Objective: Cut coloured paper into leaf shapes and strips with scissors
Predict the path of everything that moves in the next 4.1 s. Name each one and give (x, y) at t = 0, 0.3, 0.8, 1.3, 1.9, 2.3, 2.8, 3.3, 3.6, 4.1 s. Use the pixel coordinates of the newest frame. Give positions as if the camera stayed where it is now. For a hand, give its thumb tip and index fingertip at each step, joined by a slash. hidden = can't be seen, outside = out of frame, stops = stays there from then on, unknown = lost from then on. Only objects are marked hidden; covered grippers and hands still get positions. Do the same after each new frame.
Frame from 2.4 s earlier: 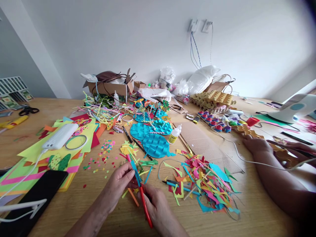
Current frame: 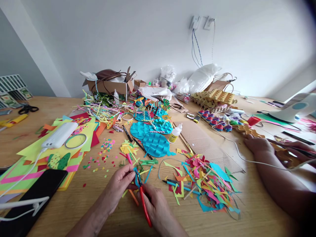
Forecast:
red-handled scissors: (142, 195) (142, 195) (142, 195) (142, 192) (175, 213) (176, 207) stops
left hand: (140, 172)/(136, 178) (140, 173)/(137, 179) (139, 173)/(137, 178) (137, 172)/(136, 178) (131, 167)/(133, 170) (138, 159)/(139, 163) (148, 152)/(148, 147) (147, 153)/(147, 147) unknown
right hand: (138, 191)/(139, 201) (139, 190)/(138, 201) (138, 190)/(138, 200) (140, 189)/(140, 201) (180, 214)/(180, 215) (184, 207)/(181, 212) (184, 213)/(180, 210) (183, 206)/(183, 208) (182, 207)/(181, 209) (188, 206)/(186, 208)

